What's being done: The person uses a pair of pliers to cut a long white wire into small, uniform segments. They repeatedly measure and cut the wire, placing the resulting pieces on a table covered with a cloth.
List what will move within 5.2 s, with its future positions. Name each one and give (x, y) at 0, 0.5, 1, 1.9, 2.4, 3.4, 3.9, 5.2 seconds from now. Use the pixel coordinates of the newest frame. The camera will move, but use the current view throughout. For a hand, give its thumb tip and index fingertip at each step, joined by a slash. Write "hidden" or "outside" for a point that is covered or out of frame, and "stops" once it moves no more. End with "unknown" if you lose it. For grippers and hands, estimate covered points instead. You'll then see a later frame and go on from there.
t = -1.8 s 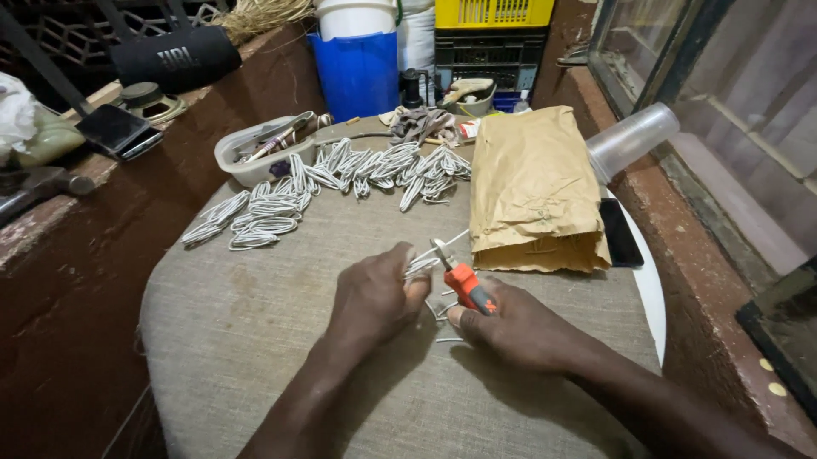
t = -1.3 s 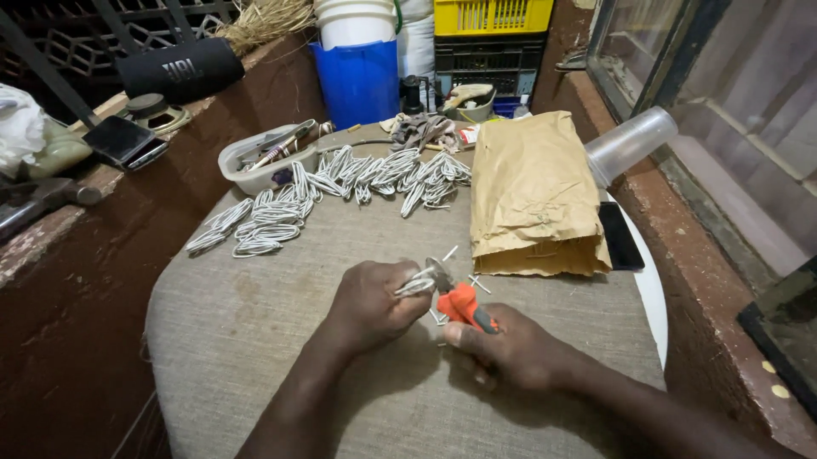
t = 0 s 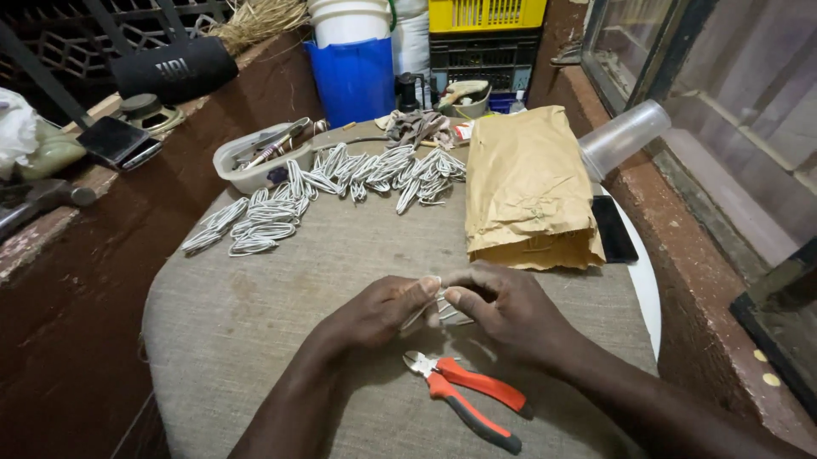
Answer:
long folded white wire: (431, 303) (436, 306) (412, 275) (468, 280) (446, 274) (461, 290) (401, 298) (485, 297)
left hand: (434, 275)/(431, 325) (460, 275)/(449, 309) (398, 241)/(397, 242) (477, 293)/(455, 292) (455, 276)/(428, 297) (464, 293)/(451, 340) (391, 257)/(409, 270) (495, 316)/(459, 308)
right hand: (450, 291)/(442, 291) (450, 299)/(454, 303) (465, 277)/(455, 284) (499, 233)/(485, 243) (501, 241)/(479, 248) (493, 239)/(474, 254) (487, 255)/(463, 264) (553, 201)/(530, 211)

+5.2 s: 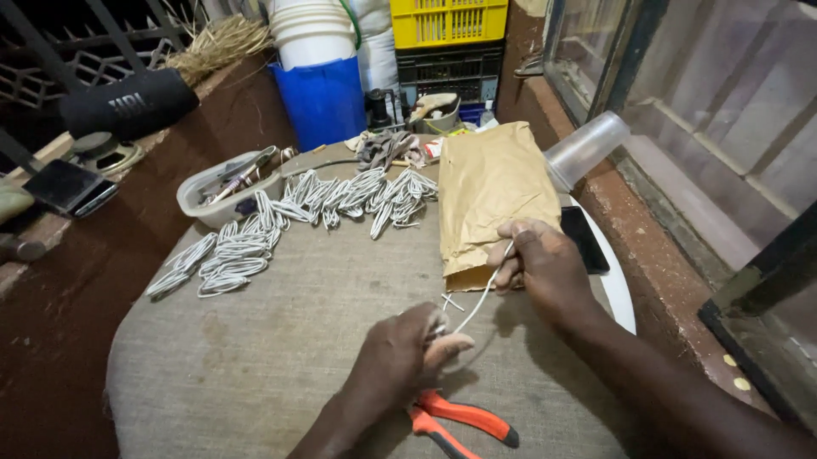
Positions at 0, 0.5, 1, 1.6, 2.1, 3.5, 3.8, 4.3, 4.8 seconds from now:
long folded white wire: (460, 326) (468, 332) (451, 315) (448, 316) (445, 321) (446, 305) (444, 305) (442, 306) (440, 330)
left hand: (470, 345)/(434, 340) (465, 344)/(452, 352) (444, 328)/(449, 317) (439, 326)/(446, 314) (439, 332)/(446, 330) (437, 313)/(451, 325) (427, 313)/(442, 334) (432, 312)/(438, 333) (440, 315)/(443, 354)
right hand: (518, 224)/(497, 235) (519, 223)/(496, 231) (528, 226)/(507, 231) (527, 228)/(504, 234) (525, 228)/(504, 233) (450, 287)/(455, 288) (466, 269)/(448, 283) (464, 272)/(456, 291) (463, 274)/(448, 285)

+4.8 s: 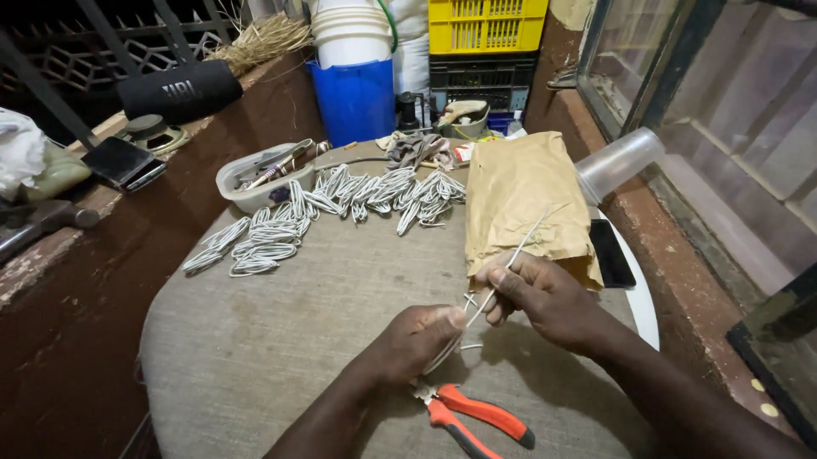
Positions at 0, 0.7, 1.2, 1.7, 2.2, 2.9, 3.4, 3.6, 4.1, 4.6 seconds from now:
orange-handled cutting pliers: (458, 409) (458, 409) (458, 409) (458, 409) (458, 409) (458, 409) (458, 409) (458, 409) (458, 409) (443, 379)
long folded white wire: (466, 326) (417, 334) (487, 348) (488, 316) (475, 295) (469, 293) (457, 306) (436, 328) (407, 300) (393, 305)
left hand: (468, 311)/(468, 350) (408, 271)/(407, 291) (488, 375)/(460, 369) (478, 338)/(452, 332) (461, 308)/(431, 315) (464, 305)/(426, 327) (430, 293)/(424, 340) (390, 272)/(445, 300) (405, 293)/(406, 316) (390, 305)/(379, 337)
right hand: (492, 274)/(476, 284) (501, 274)/(481, 290) (522, 245)/(501, 265) (573, 215)/(544, 244) (582, 230)/(548, 247) (532, 259)/(503, 272) (505, 273)/(475, 287) (504, 275)/(478, 286) (449, 381)/(488, 370) (456, 389)/(477, 399)

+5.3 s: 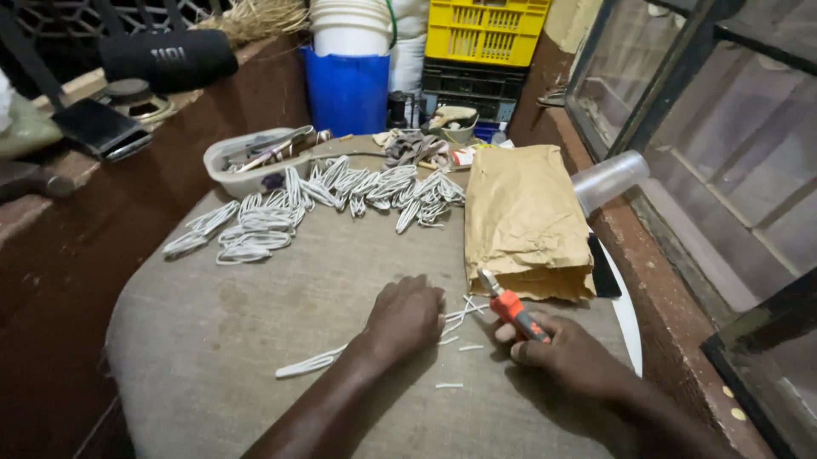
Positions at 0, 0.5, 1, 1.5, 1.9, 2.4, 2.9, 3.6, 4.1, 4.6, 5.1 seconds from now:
orange-handled cutting pliers: (509, 309) (492, 319) (497, 318) (510, 315) (456, 272) (441, 279) (459, 274) (430, 266) (436, 271) (442, 276) (431, 275)
long folded white wire: (338, 354) (330, 344) (330, 351) (321, 320) (300, 322) (296, 300) (287, 312) (297, 305) (296, 304) (309, 304) (296, 302)
left hand: (438, 314)/(438, 319) (434, 291)/(444, 289) (446, 289)/(452, 290) (423, 270)/(429, 260) (405, 260)/(404, 252) (406, 262)/(413, 256) (396, 252)/(404, 256) (398, 245)/(404, 248) (405, 249)/(412, 249) (419, 251)/(424, 258) (405, 250)/(410, 252)
right hand: (515, 354)/(499, 339) (504, 364)/(466, 330) (510, 363)/(480, 320) (509, 357)/(493, 337) (450, 303)/(438, 285) (437, 316)/(425, 289) (457, 315)/(438, 289) (429, 307)/(412, 285) (427, 298)/(442, 279) (421, 293)/(440, 270) (412, 301)/(428, 291)

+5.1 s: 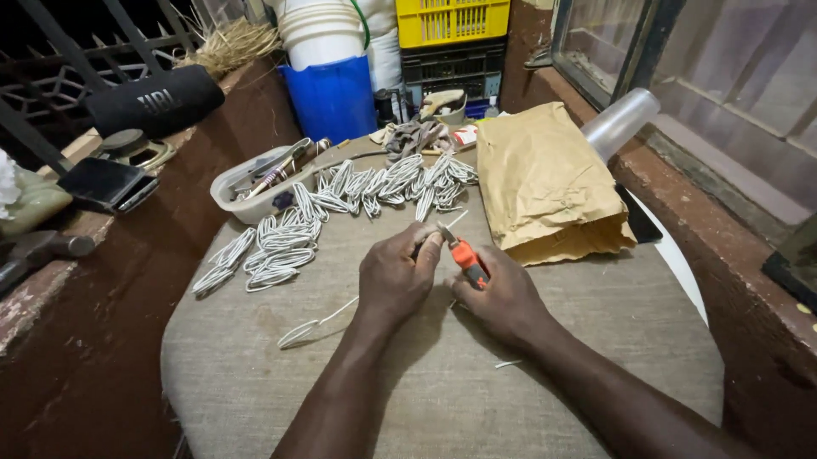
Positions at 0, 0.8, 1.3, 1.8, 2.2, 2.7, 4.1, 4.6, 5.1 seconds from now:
orange-handled cutting pliers: (465, 258) (482, 259) (488, 262) (494, 255) (484, 266) (478, 268) stops
long folded white wire: (337, 312) (323, 338) (341, 308) (443, 256) (437, 249) (448, 253) (430, 253) (443, 250) (449, 254)
left hand: (435, 236)/(440, 238) (445, 252)/(461, 256) (434, 267)/(451, 260) (433, 268)/(457, 277) (432, 259)/(447, 262) (442, 261)/(454, 268) (426, 267)/(447, 256) (434, 257)/(452, 248) (439, 263)/(457, 253)
right hand: (451, 287)/(464, 274) (449, 280)/(469, 299) (466, 283)/(475, 300) (493, 279)/(497, 267) (480, 285)/(479, 264) (477, 294)/(482, 275) (481, 301)/(477, 286) (473, 295)/(474, 266) (464, 295)/(479, 279)

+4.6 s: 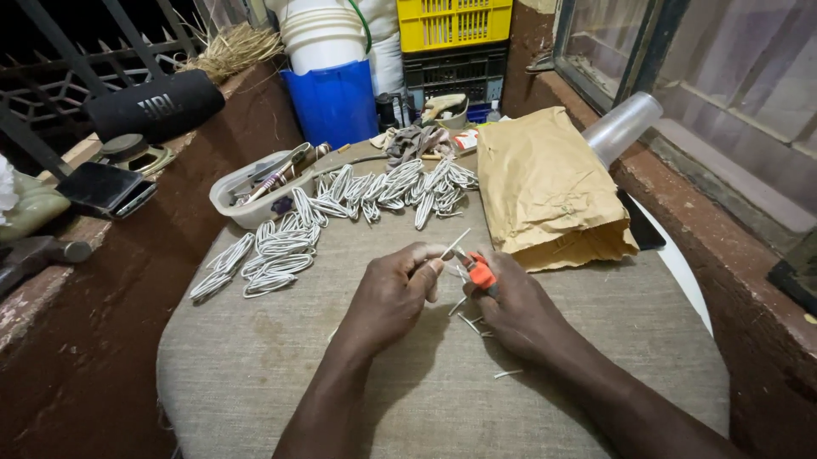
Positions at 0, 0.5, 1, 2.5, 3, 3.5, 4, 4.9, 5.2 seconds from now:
long folded white wire: (444, 254) (450, 258) (452, 259) (434, 240) (432, 241) (440, 243) (449, 242) (441, 245) (446, 248)
left hand: (435, 260)/(453, 251) (440, 266)/(458, 256) (445, 261)/(462, 265) (424, 251)/(437, 246) (424, 250)/(429, 248) (426, 249)/(436, 248) (442, 242)/(451, 255) (434, 260)/(456, 263) (434, 269)/(439, 291)
right hand: (474, 299)/(476, 269) (466, 299)/(481, 283) (459, 289)/(478, 313) (455, 289)/(470, 314) (460, 301)/(470, 296) (458, 291)/(489, 267) (460, 287)/(476, 309) (462, 293)/(459, 274) (464, 292)/(462, 273)

